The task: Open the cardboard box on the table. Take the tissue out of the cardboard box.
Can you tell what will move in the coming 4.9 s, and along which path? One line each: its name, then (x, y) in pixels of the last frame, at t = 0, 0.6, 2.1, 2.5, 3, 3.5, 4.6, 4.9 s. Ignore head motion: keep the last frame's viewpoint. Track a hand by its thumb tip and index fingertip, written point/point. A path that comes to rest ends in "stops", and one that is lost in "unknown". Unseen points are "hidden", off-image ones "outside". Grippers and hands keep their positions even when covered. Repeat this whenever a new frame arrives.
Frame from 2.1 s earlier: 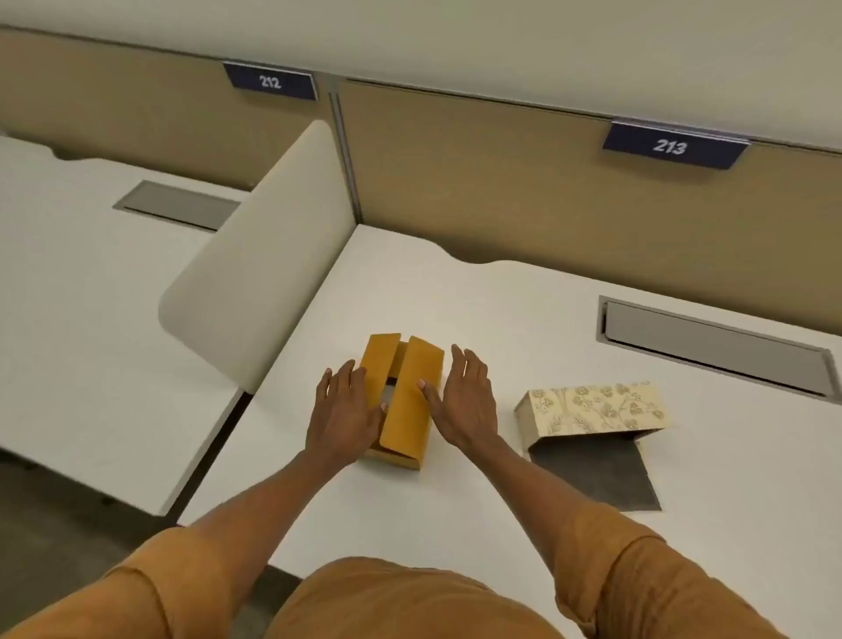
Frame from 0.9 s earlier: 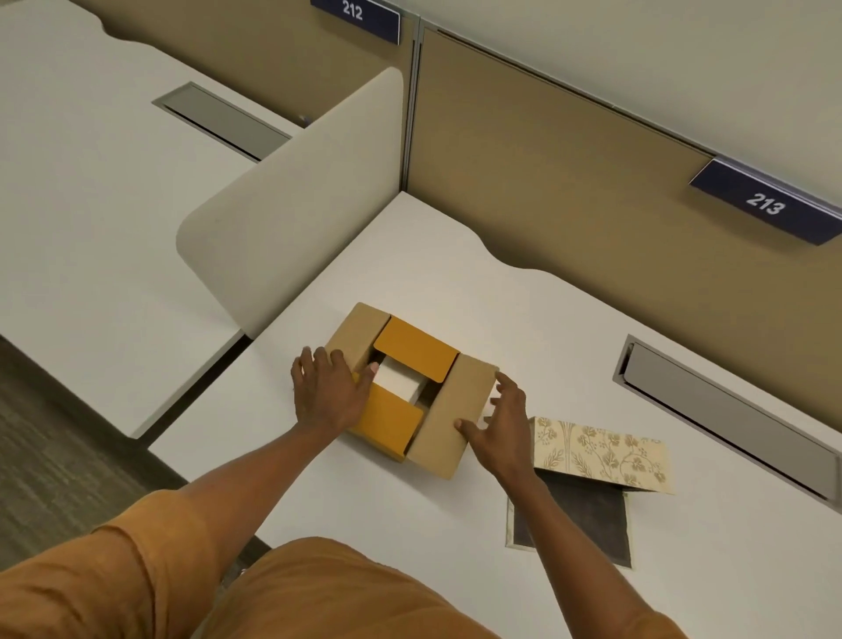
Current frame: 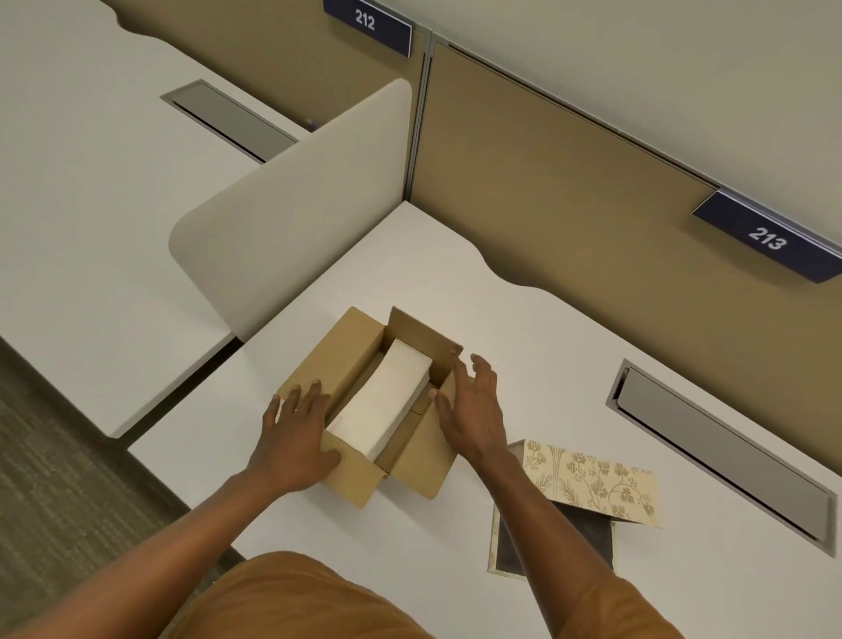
white tissue stack: (382, 401) (382, 401) (382, 393) (383, 391) (381, 387) stops
left hand: (341, 445)/(325, 385) (352, 463)/(326, 385) stops
right hand: (436, 390)/(454, 357) (429, 360)/(449, 345) (374, 390)/(413, 404) (371, 392)/(410, 408) (369, 387)/(407, 405) (365, 386)/(405, 404) (369, 381)/(406, 408) (361, 384)/(400, 410)

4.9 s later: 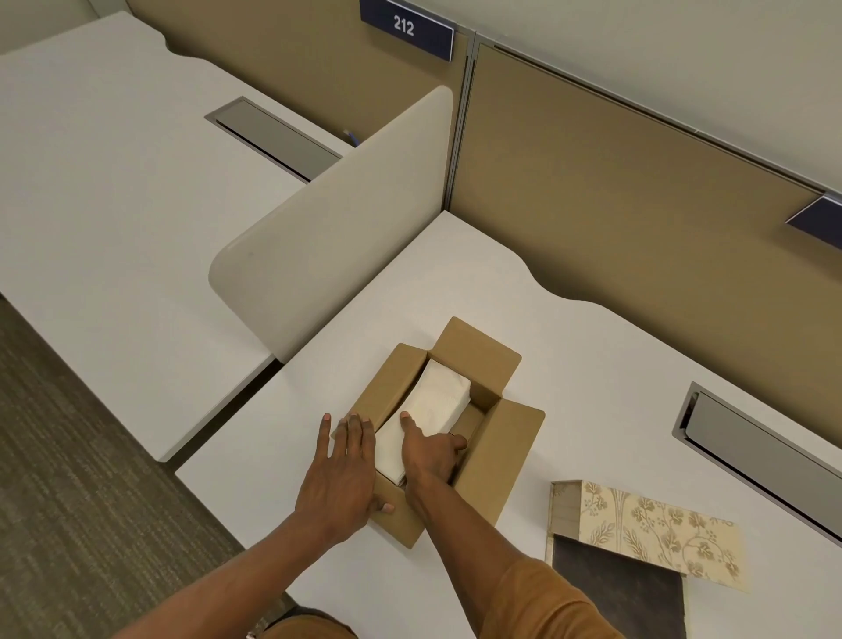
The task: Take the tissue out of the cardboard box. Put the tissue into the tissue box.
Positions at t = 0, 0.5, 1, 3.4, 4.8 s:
yellow-brown cardboard box: (432, 430) (433, 431) (433, 433) (415, 407) (415, 407)
white tissue stack: (422, 418) (424, 421) (444, 424) outside (645, 606)
cream floral tissue box: (643, 543) (643, 543) (643, 543) (643, 543) (671, 551)
left hand: (398, 497)/(367, 414) (400, 505)/(366, 419) (393, 500)/(363, 422) outside (614, 562)/(640, 501)
right hand: (401, 413)/(442, 439) (411, 409)/(424, 429) (440, 410)/(448, 412) outside (646, 604)/(652, 606)

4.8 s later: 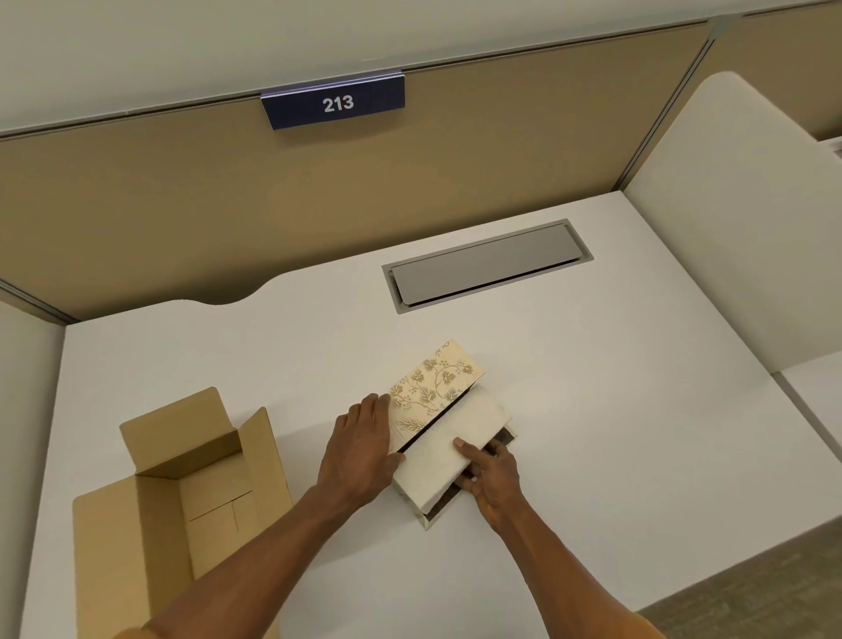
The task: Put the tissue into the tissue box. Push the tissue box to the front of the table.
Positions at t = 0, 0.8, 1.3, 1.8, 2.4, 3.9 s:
white tissue stack: (449, 449) (462, 455) (464, 458) (456, 443) (456, 443) (424, 355)
cream floral tissue box: (432, 399) (441, 421) (441, 425) (451, 441) (456, 447) (423, 358)
left hand: (405, 451)/(386, 394) (418, 543)/(405, 458) (416, 563)/(410, 466) (394, 596)/(417, 513) (420, 574)/(423, 519) (394, 427)/(390, 376)
right hand: (451, 445)/(467, 435) (457, 445)/(472, 437) (465, 449)/(473, 438) (486, 483)/(483, 461) (493, 483)/(495, 472) (466, 416)/(479, 355)

